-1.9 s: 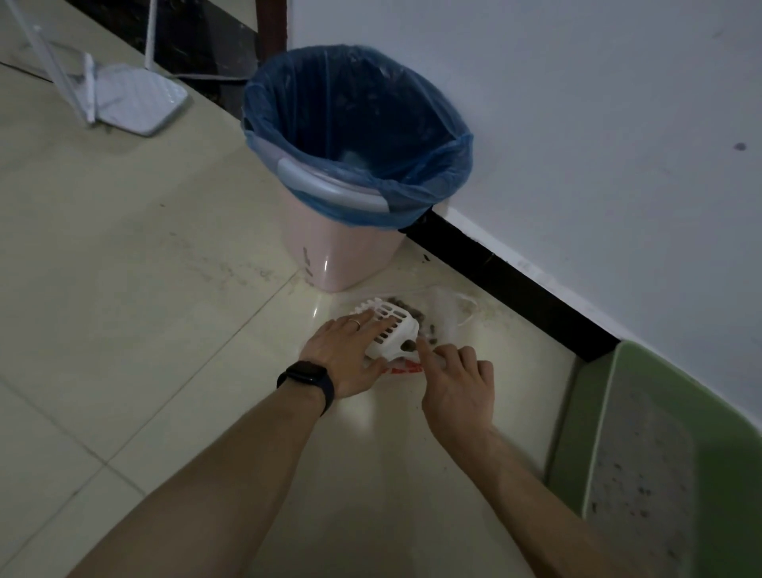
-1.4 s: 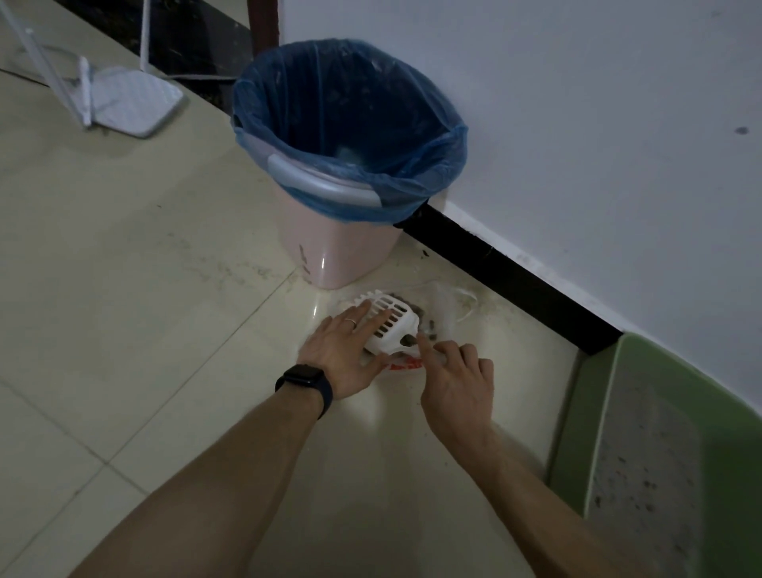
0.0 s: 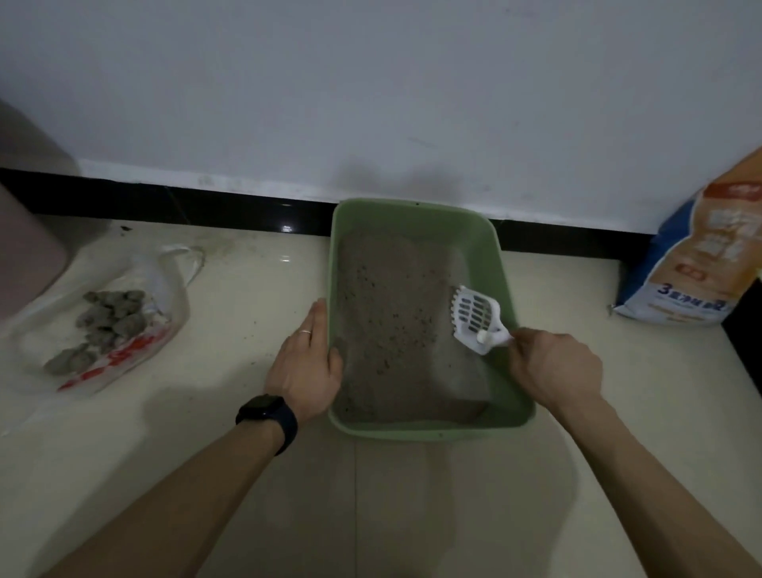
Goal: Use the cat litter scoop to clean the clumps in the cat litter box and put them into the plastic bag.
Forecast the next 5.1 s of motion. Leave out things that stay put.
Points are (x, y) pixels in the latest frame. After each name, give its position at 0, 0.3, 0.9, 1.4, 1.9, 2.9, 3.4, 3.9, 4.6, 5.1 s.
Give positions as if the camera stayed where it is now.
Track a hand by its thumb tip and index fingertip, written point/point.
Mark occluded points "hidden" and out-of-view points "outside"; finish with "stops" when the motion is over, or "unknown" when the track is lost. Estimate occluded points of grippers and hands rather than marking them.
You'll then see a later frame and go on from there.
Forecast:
white slotted litter scoop: (480, 322) (438, 329) (451, 350) (393, 370) (383, 388) (404, 321) (415, 309) (294, 249) (93, 303) (125, 264)
left hand: (333, 342)/(316, 296) (336, 342)/(317, 304) (335, 345)/(318, 300) (334, 342)/(322, 295) (334, 337)/(323, 296) (330, 339)/(321, 296) (333, 339)/(323, 295) (174, 311)/(155, 266) (18, 384)/outside (28, 363)/(1, 319)
right hand: (511, 332)/(511, 340) (463, 342)/(468, 342) (490, 345)/(507, 363) (430, 363)/(433, 367) (427, 383)/(419, 385) (441, 350)/(436, 369) (450, 349)/(438, 356) (340, 290)/(331, 311) (174, 318)/(154, 296) (178, 297)/(168, 291)

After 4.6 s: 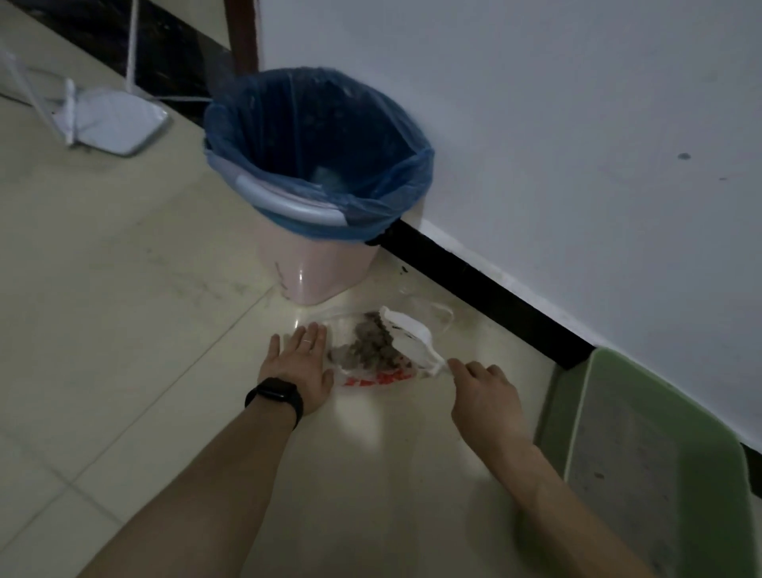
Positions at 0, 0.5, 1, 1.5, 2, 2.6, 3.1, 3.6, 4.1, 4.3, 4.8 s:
white slotted litter scoop: (412, 340) (463, 332) (666, 526) (638, 559) (599, 435) (657, 463) (676, 493) (657, 530) outside outside (597, 540)
left hand: (330, 365)/(321, 321) (349, 356)/(344, 313) (515, 415)/(522, 366) (572, 464)/(581, 415) (572, 468)/(581, 417) stops
right hand: (472, 391)/(453, 358) (495, 382)/(481, 369) outside outside (594, 461)/(581, 459) (646, 522)/(633, 516) (664, 554)/(652, 560) outside outside outside outside

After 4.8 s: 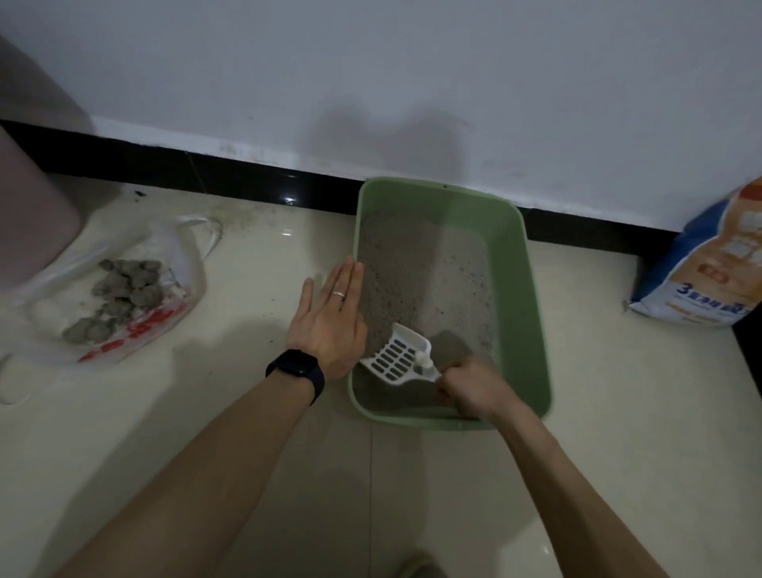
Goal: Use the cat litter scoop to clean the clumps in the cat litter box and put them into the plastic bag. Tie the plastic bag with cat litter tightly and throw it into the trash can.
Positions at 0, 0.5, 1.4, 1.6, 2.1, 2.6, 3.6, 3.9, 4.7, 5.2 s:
white slotted litter scoop: (402, 359) (388, 254) (460, 271) (456, 292) (447, 297) (318, 234) (33, 197) (69, 198) outside outside
translucent plastic bag with red print: (117, 300) (117, 300) (117, 300) (117, 300) (117, 300) (117, 300) (117, 300) (99, 328) (30, 281) (85, 258)
left hand: (358, 309)/(354, 259) (358, 314)/(352, 265) (359, 311)/(353, 263) (358, 311)/(353, 264) (360, 312)/(355, 267) (262, 302)/(267, 250) outside outside outside outside
right hand: (439, 386)/(443, 398) (387, 263)/(371, 287) (458, 331)/(445, 340) (457, 344)/(443, 359) (456, 354)/(441, 348) (364, 295)/(350, 306) (139, 210)/(138, 199) (154, 180)/(170, 173) outside (78, 50)/(128, 102)

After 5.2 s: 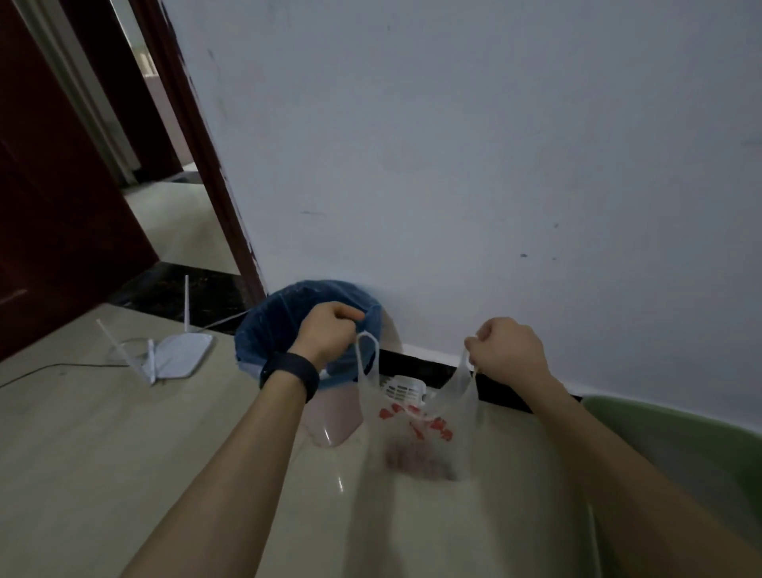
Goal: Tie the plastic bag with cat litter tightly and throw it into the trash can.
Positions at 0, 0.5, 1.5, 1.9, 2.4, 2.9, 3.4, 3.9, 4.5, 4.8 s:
translucent plastic bag with red print: (417, 431) (440, 440) (426, 377) (431, 401) (444, 413) (460, 431) (452, 420) (465, 425) (442, 409) (441, 412)
left hand: (349, 329)/(365, 320) (422, 392)/(380, 359) (457, 287)/(454, 286) (447, 270)/(441, 284) (434, 265)/(446, 291) (449, 296)/(454, 312) (437, 289)/(439, 308) (465, 342)/(463, 347) (433, 325)/(442, 356) (443, 312)/(446, 328)
right hand: (473, 341)/(487, 361) (453, 369)/(460, 379) (445, 255)/(446, 260) (436, 305)/(419, 319) (427, 338)/(448, 349) (425, 331)/(448, 359) (446, 312)/(437, 334) (468, 314)/(473, 330) (454, 337)/(450, 328) (447, 321)/(445, 325)

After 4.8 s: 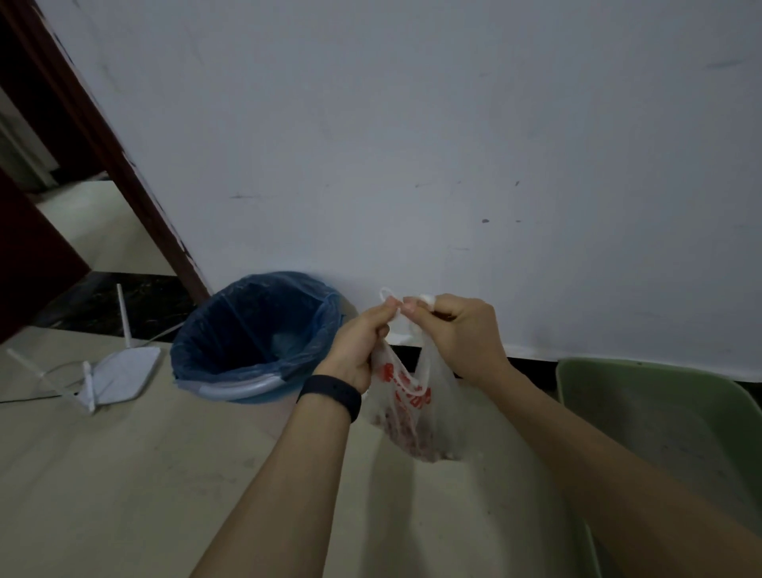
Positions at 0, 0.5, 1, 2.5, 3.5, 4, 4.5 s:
translucent plastic bag with red print: (414, 403) (407, 331) (387, 440) (432, 396) (424, 372) (356, 340) (222, 293)
left hand: (403, 295)/(408, 312) (309, 294)/(314, 294) (405, 307)/(410, 324) (428, 350)/(425, 340) (401, 319)/(417, 322) (310, 288)/(305, 297) (166, 223)/(169, 228)
right hand: (408, 305)/(406, 310) (481, 286)/(474, 288) (420, 285)/(414, 317) (433, 318)/(429, 333) (416, 314)/(431, 317) (373, 283)/(387, 296) (259, 213)/(263, 231)

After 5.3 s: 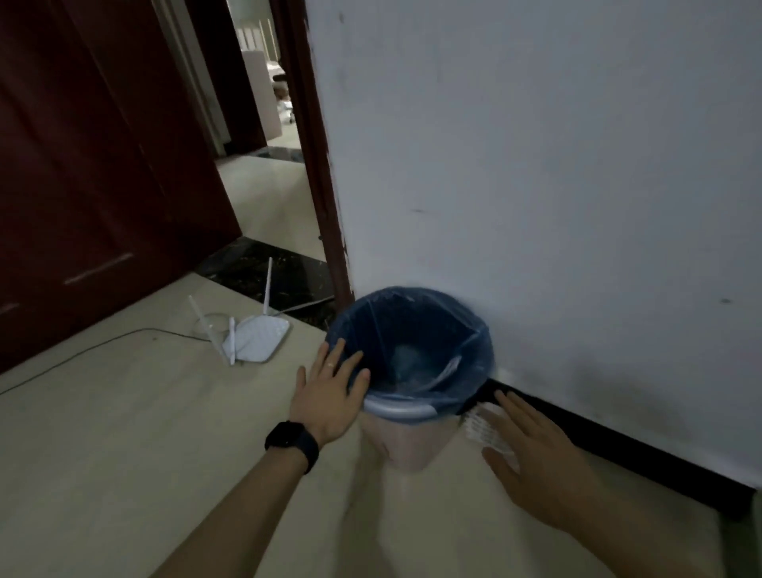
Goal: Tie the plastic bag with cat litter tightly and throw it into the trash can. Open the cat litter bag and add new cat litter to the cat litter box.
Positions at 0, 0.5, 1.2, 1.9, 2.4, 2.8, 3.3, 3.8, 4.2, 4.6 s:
left hand: (365, 371)/(359, 351) outside/(724, 365) unknown
right hand: (482, 442)/(479, 400) outside unknown

